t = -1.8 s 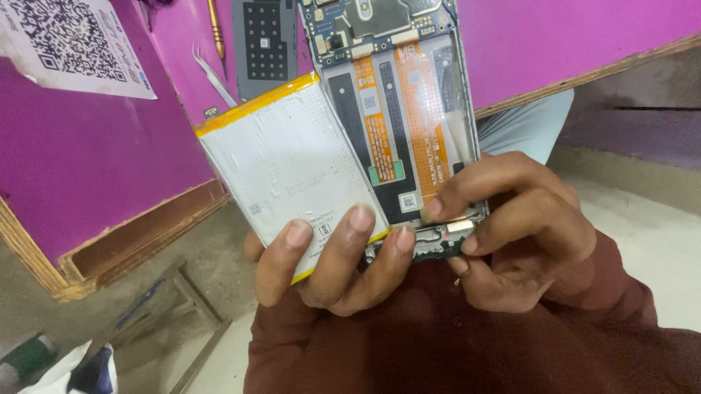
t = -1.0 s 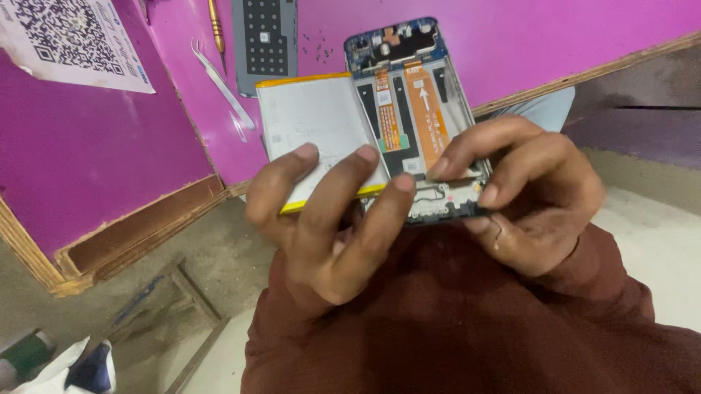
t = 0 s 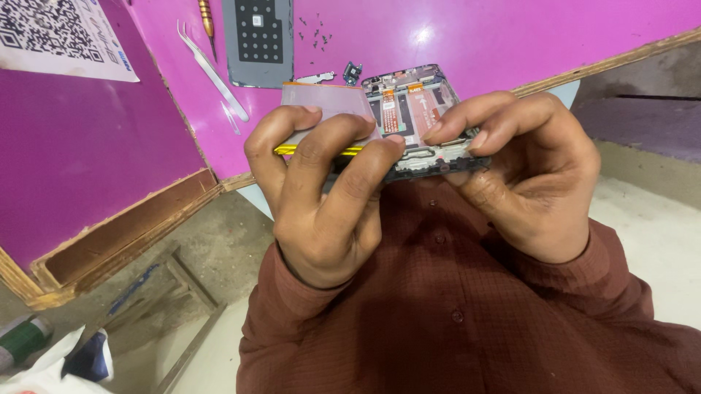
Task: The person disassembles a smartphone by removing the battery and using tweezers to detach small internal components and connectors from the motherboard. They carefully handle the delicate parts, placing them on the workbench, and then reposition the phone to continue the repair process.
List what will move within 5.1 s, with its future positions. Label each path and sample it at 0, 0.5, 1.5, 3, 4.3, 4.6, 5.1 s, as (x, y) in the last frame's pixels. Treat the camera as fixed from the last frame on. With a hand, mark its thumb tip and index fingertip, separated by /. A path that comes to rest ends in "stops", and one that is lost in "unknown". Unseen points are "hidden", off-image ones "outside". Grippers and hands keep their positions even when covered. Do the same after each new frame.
opened smartphone chassis: (421, 115) (420, 108) (368, 102) (363, 108) (399, 108) (394, 112) (362, 120)
white phone battery with yellow edges: (326, 114) (328, 113) (252, 180) (247, 192) (277, 163) (274, 177) (238, 211)
left hand: (379, 158)/(389, 139) (394, 163)/(394, 151) (383, 210)/(400, 224) (390, 223)/(390, 234) (416, 213)/(407, 227) (363, 208)/(413, 222) (374, 224)/(395, 244)
right hand: (456, 165)/(484, 138) (460, 189)/(485, 149) (425, 236)/(447, 220) (425, 246)/(461, 230) (445, 265)/(468, 246) (446, 262)/(471, 247) (439, 247)/(494, 181)

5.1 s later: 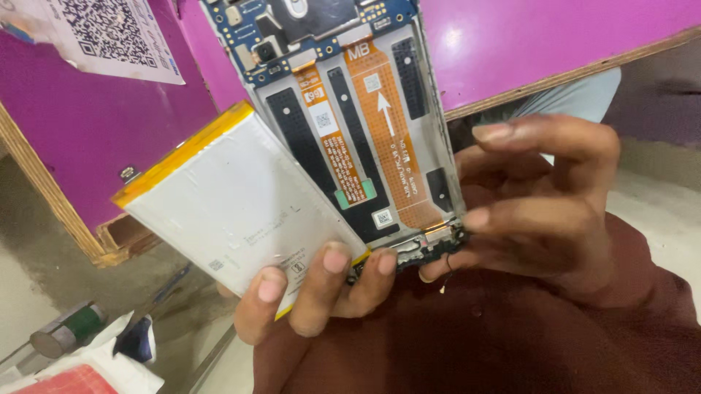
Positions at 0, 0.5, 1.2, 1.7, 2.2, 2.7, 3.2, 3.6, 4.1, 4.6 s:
opened smartphone chassis: (353, 126) (326, 108) (348, 109) (347, 105) (387, 111) (397, 118) stops
white phone battery with yellow edges: (241, 210) (228, 216) (241, 207) (241, 197) (252, 167) (261, 170) (263, 173) stops
left hand: (373, 224)/(382, 245) (370, 230)/(392, 253) (384, 224)/(386, 237) (369, 228)/(392, 250) (376, 227)/(373, 239) (380, 226)/(382, 238) (376, 232)/(382, 244) (393, 238)/(383, 239) (347, 234)/(388, 254) (360, 231)/(401, 252)
right hand: (426, 250)/(469, 187) (445, 250)/(398, 199) (437, 232)/(387, 167) (427, 230)/(390, 180) (443, 257)/(412, 148) (443, 265)/(417, 150) (451, 267)/(419, 139) (450, 266)/(421, 137) (448, 269)/(425, 147) (451, 269)/(424, 148)

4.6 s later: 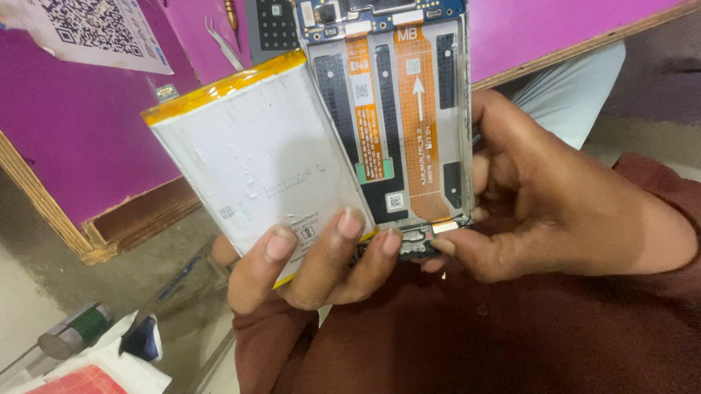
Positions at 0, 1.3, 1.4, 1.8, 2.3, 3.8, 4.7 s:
opened smartphone chassis: (390, 105) (395, 99) (398, 96) (398, 104) (392, 102) outside outside
white phone battery with yellow edges: (261, 166) (266, 159) (268, 158) (270, 166) (280, 150) outside outside
left hand: (358, 220)/(400, 238) (371, 197)/(394, 241) (369, 193)/(392, 238) (373, 195)/(391, 230) (420, 213)/(398, 213) (398, 17)/outside (400, 49)/(406, 20)
right hand: (451, 250)/(419, 128) (456, 240)/(422, 104) (460, 239)/(425, 101) (467, 239)/(431, 112) (467, 232)/(447, 96) (535, 4)/outside (481, 48)/(503, 17)

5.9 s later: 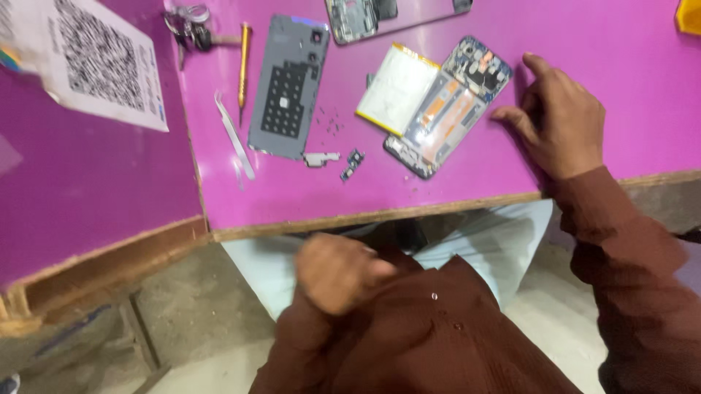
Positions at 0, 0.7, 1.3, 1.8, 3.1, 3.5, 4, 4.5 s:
left hand: (394, 261)/(365, 257) (384, 184)/(362, 196) (362, 175)/(337, 208) (371, 176)/(347, 206) (385, 181)/(355, 210) (400, 255)/(373, 260) (352, 219)/(345, 210) (355, 219)/(346, 204)
right hand: (493, 116)/(531, 62) (491, 89)/(502, 48) (609, 74)/(623, 65) outside (618, 245)/(637, 236) (534, 225)/(550, 216) (508, 174)/(548, 162) (511, 165)/(539, 162)

